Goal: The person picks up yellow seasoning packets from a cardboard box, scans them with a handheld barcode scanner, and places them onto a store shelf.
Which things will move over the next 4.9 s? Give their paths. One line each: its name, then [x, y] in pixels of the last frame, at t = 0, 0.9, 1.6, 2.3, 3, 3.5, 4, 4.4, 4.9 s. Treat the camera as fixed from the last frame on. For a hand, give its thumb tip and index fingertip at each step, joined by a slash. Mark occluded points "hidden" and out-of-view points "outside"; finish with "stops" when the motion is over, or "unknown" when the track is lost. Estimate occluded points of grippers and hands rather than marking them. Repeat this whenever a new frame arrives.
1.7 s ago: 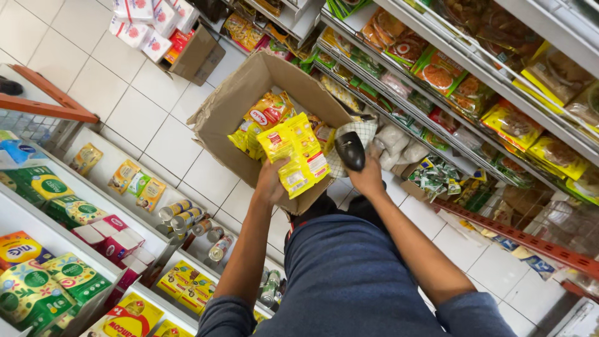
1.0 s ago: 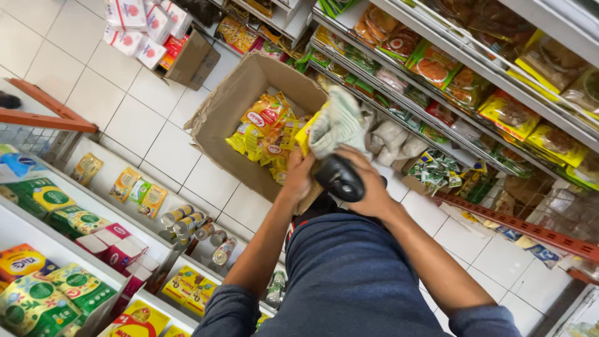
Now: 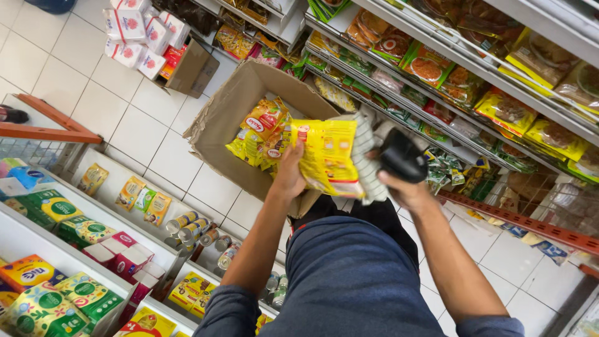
black handheld barcode scanner: [402, 156] [351, 172] [390, 149] [373, 145] [366, 138] [391, 151] [355, 182] [403, 179] [487, 197]
white checkered cloth: [367, 159] [326, 169] [345, 153] [349, 141] [348, 139] [366, 146] stops
yellow Sasa packet with dark red label: [328, 156] [302, 172] [313, 155] [313, 141] [317, 138] [330, 134] [335, 123] [351, 131] [454, 174]
left hand: [299, 140]/[314, 134] [306, 143]/[323, 137] [296, 130]/[312, 130] [282, 135]/[299, 130] [292, 134]/[307, 128] [319, 137]/[314, 124] [330, 133]/[319, 118] [348, 147]/[340, 126] [431, 201]/[445, 179]
right hand: [377, 176]/[377, 150] [334, 187]/[338, 174] [364, 160]/[370, 153] [357, 155]/[363, 150] [354, 147]/[355, 143] [371, 159]/[370, 157] [345, 198]/[350, 193] [382, 191]/[385, 183] [447, 193]/[460, 170]

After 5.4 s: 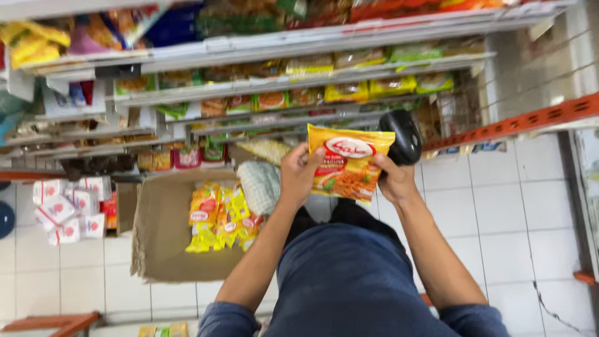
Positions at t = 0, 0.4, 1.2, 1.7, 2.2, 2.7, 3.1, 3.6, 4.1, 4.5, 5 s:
black handheld barcode scanner: [401, 137] [454, 104] [395, 60] outside outside outside [279, 102] [262, 197] [253, 205] [247, 204] [247, 201]
yellow Sasa packet with dark red label: [348, 163] [387, 132] [306, 17] outside outside outside hidden hidden hidden hidden hidden
yellow Sasa packet with bright red label: [204, 205] [204, 205] [204, 205] [204, 205] [204, 205] [204, 205] [204, 205] [204, 205] [204, 205] [195, 212] [192, 210]
left hand: [321, 150]/[325, 145] [347, 120]/[351, 121] [267, 44]/[235, 9] outside outside outside [243, 122]/[242, 116] [259, 222]/[263, 221] [251, 216]/[252, 215] [235, 207]/[231, 208] [228, 209]/[226, 209]
right hand: [376, 156]/[377, 132] [425, 118]/[416, 97] [352, 82]/[361, 58] [319, 6]/outside outside outside [265, 120]/[263, 106] [262, 210]/[263, 207] [252, 216]/[255, 215] [246, 214]/[249, 213] [245, 211]/[249, 211]

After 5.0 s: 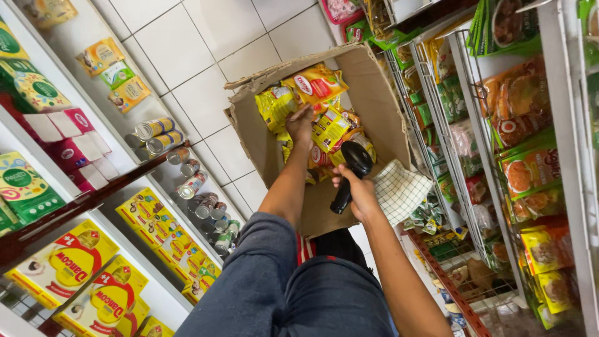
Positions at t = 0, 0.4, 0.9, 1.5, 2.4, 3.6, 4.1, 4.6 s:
black handheld barcode scanner: [354, 164] [380, 169] [431, 201] [508, 292] [476, 274] [430, 233] [442, 305] outside
white checkered cloth: [401, 191] [401, 191] [401, 191] [401, 191] hidden [405, 207] [471, 256] [477, 290]
yellow Sasa packet with bright red label: [316, 86] [317, 137] outside outside outside outside outside outside
left hand: [312, 105]/[309, 100] [324, 136]/[326, 132] [371, 279]/[371, 272] [427, 291]/[443, 263] [414, 268]/[413, 236] [355, 233]/[355, 213] [430, 248]/[440, 237] [494, 287]/[494, 283]
right hand: [342, 168]/[339, 167] [363, 173]/[363, 169] [405, 210]/[415, 186] [468, 292]/[489, 265] [439, 282]/[457, 269] [412, 241]/[417, 229] [431, 310]/[457, 301] [462, 336]/outside

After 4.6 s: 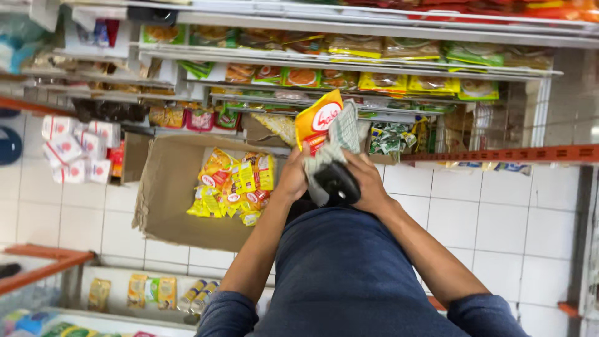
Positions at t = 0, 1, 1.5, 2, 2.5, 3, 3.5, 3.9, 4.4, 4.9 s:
black handheld barcode scanner: [337, 183] [471, 160] [416, 170] [329, 173] [279, 176] [359, 164] [450, 184] [432, 197] [420, 202] [426, 190]
white checkered cloth: [335, 150] [454, 167] [410, 164] [308, 193] [261, 167] [293, 168] stops
yellow Sasa packet with bright red label: [319, 124] [398, 150] [382, 132] [268, 196] [247, 219] [315, 184] [391, 172] [383, 184] [390, 189] [387, 185]
left hand: [307, 144]/[321, 138] [392, 145]/[389, 132] [377, 167]/[379, 147] [279, 212]/[270, 194] [236, 248]/[242, 218] [305, 212]/[316, 185] [382, 196]/[383, 176] [381, 184]/[372, 169] [383, 185]/[381, 193] [381, 184]/[380, 192]
right hand: [342, 184]/[340, 163] [440, 172]/[441, 150] [407, 178]/[413, 157] [333, 185]/[326, 170] [281, 186]/[276, 166] [347, 182]/[347, 169] [418, 193]/[429, 172] [419, 214]/[422, 196] [424, 222]/[425, 205] [418, 206]/[420, 191]

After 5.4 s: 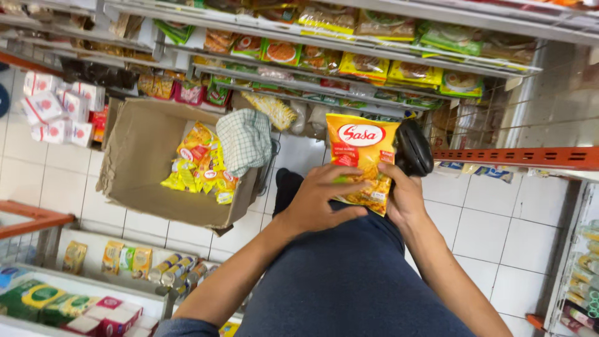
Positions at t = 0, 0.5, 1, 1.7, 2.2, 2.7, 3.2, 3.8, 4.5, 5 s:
black handheld barcode scanner: [413, 149] [431, 145] [470, 126] [457, 118] [595, 133] outside outside outside [331, 81] [230, 150]
yellow Sasa packet with bright red label: [360, 161] [365, 152] [390, 121] [400, 54] outside outside outside outside hidden hidden
left hand: [360, 207]/[364, 182] [350, 158]/[351, 145] [356, 119]/[359, 106] [367, 83]/[365, 23] outside outside outside outside [284, 87]/[286, 82] [229, 179]/[226, 176]
right hand: [380, 166]/[388, 144] [394, 157]/[407, 135] [421, 141]/[440, 103] [403, 118]/[430, 96] [534, 101]/[578, 94] outside outside outside [308, 95]/[310, 76] [229, 167]/[229, 162]

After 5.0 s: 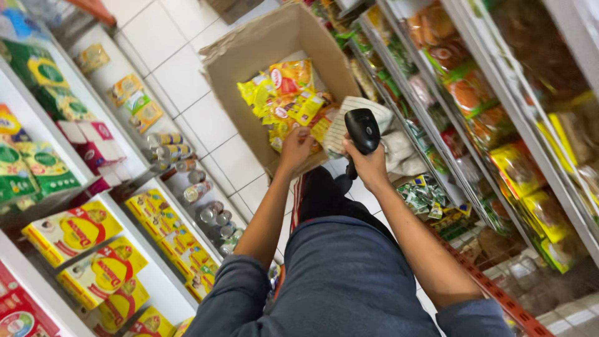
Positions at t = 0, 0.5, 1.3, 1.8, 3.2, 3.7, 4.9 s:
black handheld barcode scanner: [361, 132] [320, 128] [334, 124] [339, 125] [401, 127] [411, 137] [400, 142]
white checkered cloth: [351, 122] [351, 122] [351, 122] [351, 122] [372, 126] [386, 137] [374, 134]
strip of yellow seasoning sachets: hidden hidden [332, 122] [324, 115] [346, 121] [368, 124] [337, 129]
left hand: [311, 135]/[309, 130] [290, 128]/[289, 128] [330, 133]/[329, 130] [321, 115]/[311, 109] [329, 137]/[346, 121] [333, 156]/[359, 154] [334, 117]/[340, 114]
right hand: [345, 143]/[347, 138] [310, 134]/[311, 133] [324, 128]/[324, 126] [327, 129]/[328, 126] [372, 134]/[386, 124] [386, 137]/[390, 126] [367, 141]/[389, 139]

